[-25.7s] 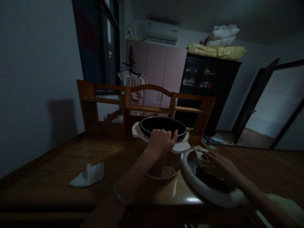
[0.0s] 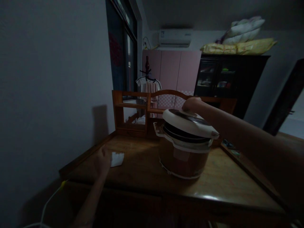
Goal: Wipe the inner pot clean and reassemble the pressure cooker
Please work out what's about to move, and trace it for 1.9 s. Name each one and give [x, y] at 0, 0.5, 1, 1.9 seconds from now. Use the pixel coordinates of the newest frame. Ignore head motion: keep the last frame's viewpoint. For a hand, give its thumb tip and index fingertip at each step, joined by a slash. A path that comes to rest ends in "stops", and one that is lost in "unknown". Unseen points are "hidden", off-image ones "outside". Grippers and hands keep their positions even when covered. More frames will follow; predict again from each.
left hand: [107, 146]/[106, 145] [171, 127]/[169, 118] [155, 133]/[157, 125] [136, 161]/[137, 159]

